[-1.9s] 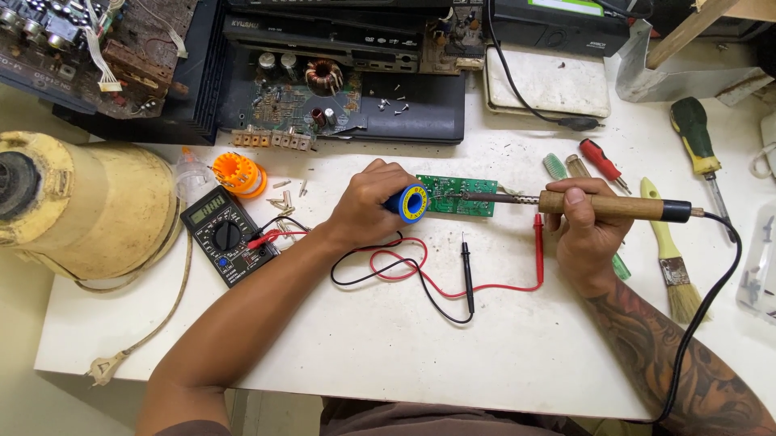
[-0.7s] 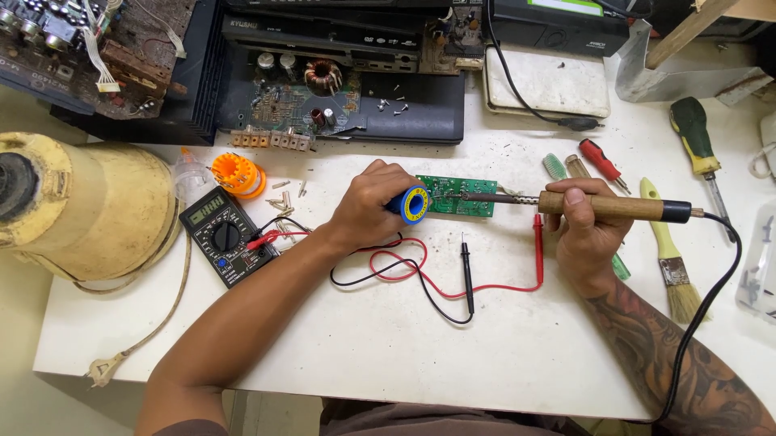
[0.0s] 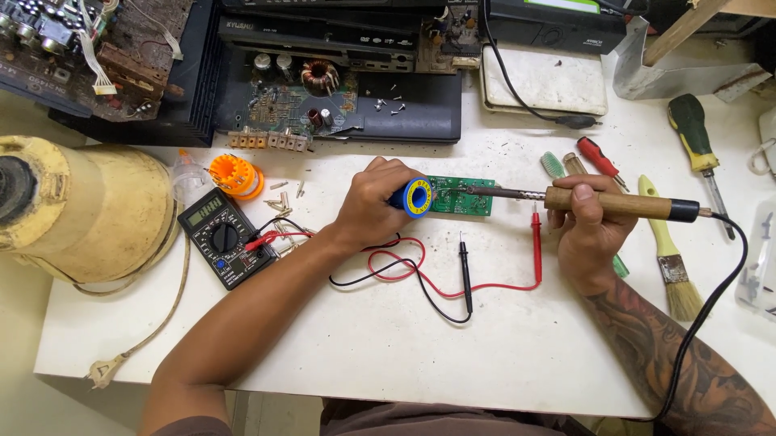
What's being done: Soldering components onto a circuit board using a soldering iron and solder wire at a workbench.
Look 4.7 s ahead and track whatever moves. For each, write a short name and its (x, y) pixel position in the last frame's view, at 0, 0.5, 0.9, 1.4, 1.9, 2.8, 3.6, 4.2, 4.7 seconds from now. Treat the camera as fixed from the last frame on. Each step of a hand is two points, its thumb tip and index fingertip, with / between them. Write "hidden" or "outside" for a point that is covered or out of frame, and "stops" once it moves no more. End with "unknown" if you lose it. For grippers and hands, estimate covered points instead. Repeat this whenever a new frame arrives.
blue solder wire spool with yellow label: (415, 196) (414, 197) (415, 197) (416, 197) (416, 197) (417, 196) (417, 196) (413, 206) (413, 212)
left hand: (423, 197)/(424, 186) (421, 200)/(424, 185) (421, 201)/(424, 183) (417, 202)/(424, 184) (417, 202)/(424, 183) (417, 202)/(424, 185) (419, 201)/(425, 185) (421, 206)/(422, 194) (423, 219)/(423, 197)
right hand: (580, 184)/(562, 187) (578, 185)/(560, 187) (578, 185)/(560, 188) (577, 184)/(560, 188) (578, 185)/(561, 187) (577, 186)/(560, 188) (577, 185)/(561, 189) (596, 185)/(572, 188) (580, 194)/(558, 197)

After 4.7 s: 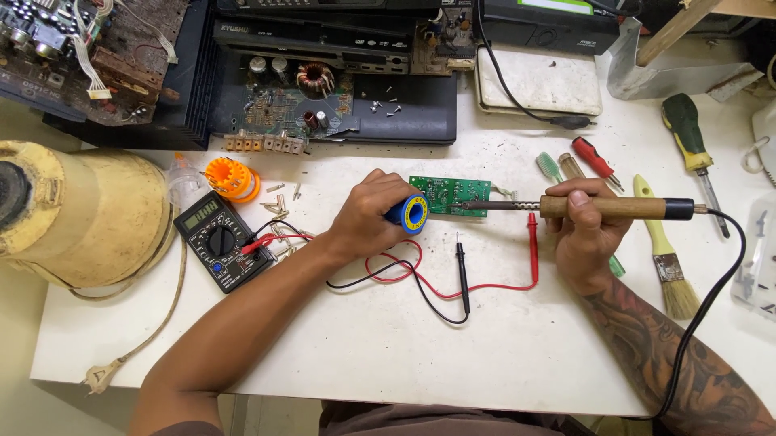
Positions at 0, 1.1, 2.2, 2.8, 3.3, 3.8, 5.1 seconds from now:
blue solder wire spool with yellow label: (410, 213) (412, 215) (412, 217) (413, 216) (414, 216) (416, 216) (431, 242)
soldering iron with wooden handle: (576, 207) (573, 208) (572, 208) (572, 207) (572, 208) (572, 207) (564, 236)
left hand: (420, 219)/(419, 198) (425, 219)/(424, 204) (424, 217)/(424, 204) (422, 216)/(426, 203) (421, 217)/(426, 203) (422, 219)/(425, 202) (454, 247)/(451, 233)
right hand: (575, 194)/(553, 196) (573, 193)/(553, 195) (573, 194)/(554, 196) (573, 194)/(554, 196) (573, 194)/(553, 195) (573, 194)/(553, 196) (536, 270)/(553, 236)

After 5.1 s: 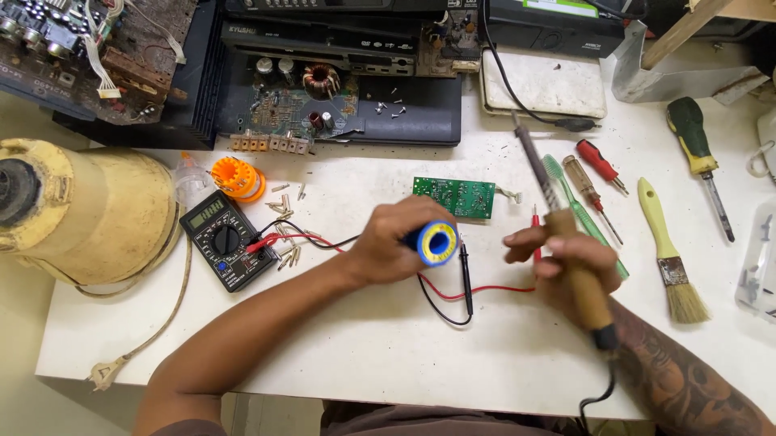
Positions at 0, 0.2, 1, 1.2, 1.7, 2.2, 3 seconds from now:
blue solder wire spool with yellow label: (434, 242) (443, 250) (434, 250) (431, 246) (414, 190) (421, 196) (425, 195)
soldering iron with wooden handle: (567, 237) (536, 257) (527, 246) (530, 243) (592, 210) (596, 203) (593, 200)
left hand: (457, 248)/(455, 233) (462, 262)/(465, 242) (455, 258)/(458, 246) (454, 250)/(455, 240) (425, 190)/(424, 180) (413, 198)/(426, 184) (417, 199)/(429, 185)
right hand: (539, 271)/(557, 238) (483, 281)/(513, 266) (484, 263)/(503, 256) (490, 261)/(504, 251) (605, 196)/(581, 192) (605, 181)/(583, 190) (599, 177)/(576, 184)

